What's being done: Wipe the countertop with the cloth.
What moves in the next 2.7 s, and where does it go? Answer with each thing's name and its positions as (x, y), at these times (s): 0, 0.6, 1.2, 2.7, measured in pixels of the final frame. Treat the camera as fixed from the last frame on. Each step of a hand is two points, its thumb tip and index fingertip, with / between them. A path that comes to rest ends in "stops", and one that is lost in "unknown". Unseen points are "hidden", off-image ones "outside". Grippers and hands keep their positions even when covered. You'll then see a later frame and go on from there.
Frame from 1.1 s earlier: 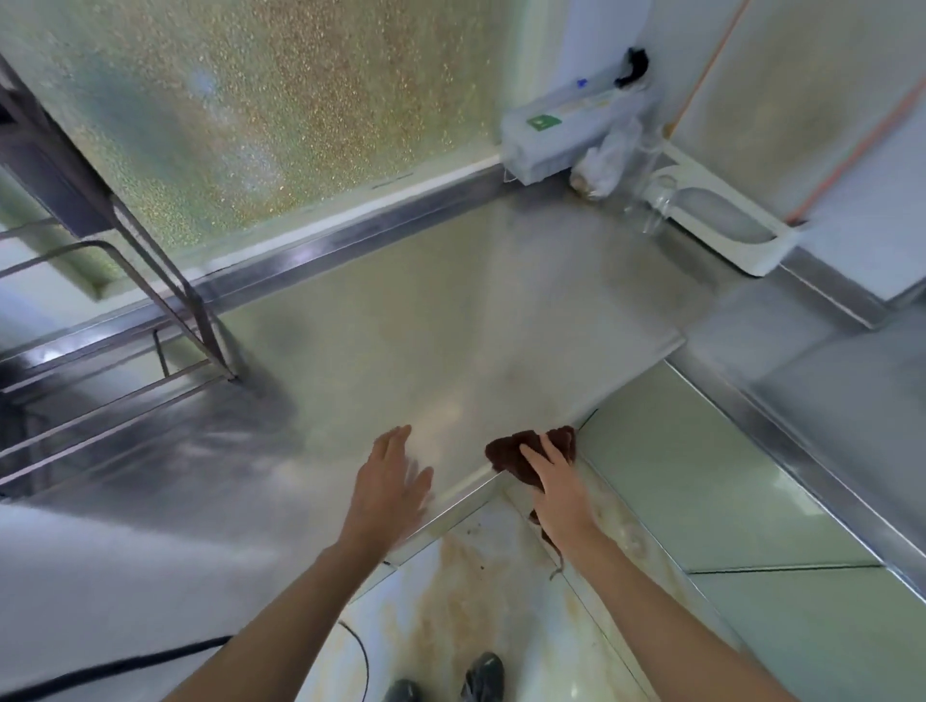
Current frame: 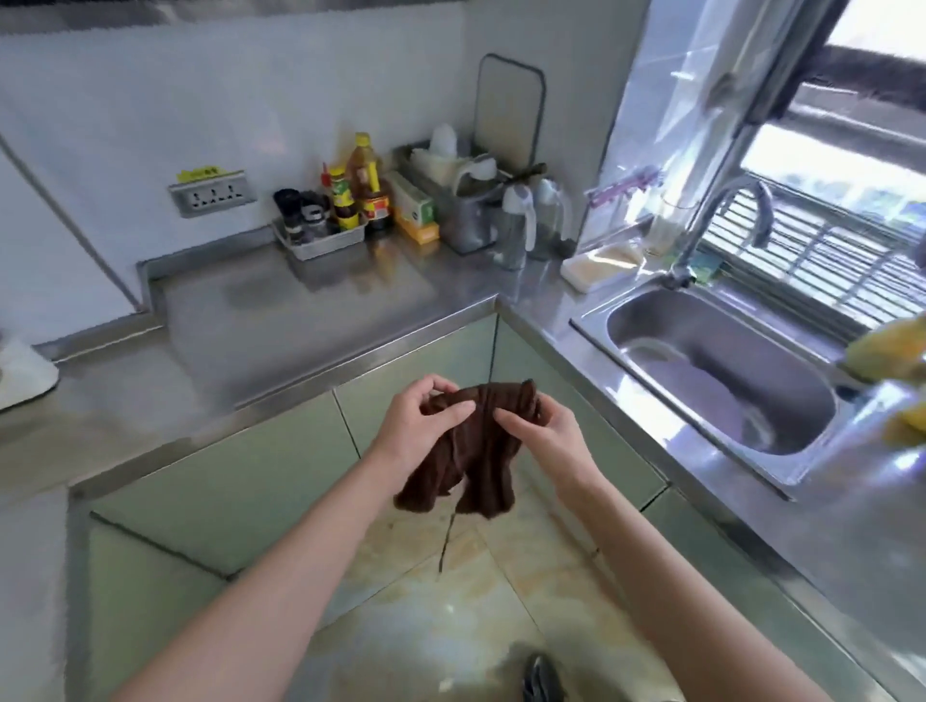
dark brown cloth: (472, 446) (804, 439) (705, 364) (546, 301)
left hand: (473, 407)/(464, 399) (782, 385)/(779, 390) (687, 341)/(696, 336) (530, 291)/(528, 280)
right hand: (495, 417)/(497, 407) (851, 433)/(832, 426) (743, 351)/(730, 346) (567, 292)/(574, 292)

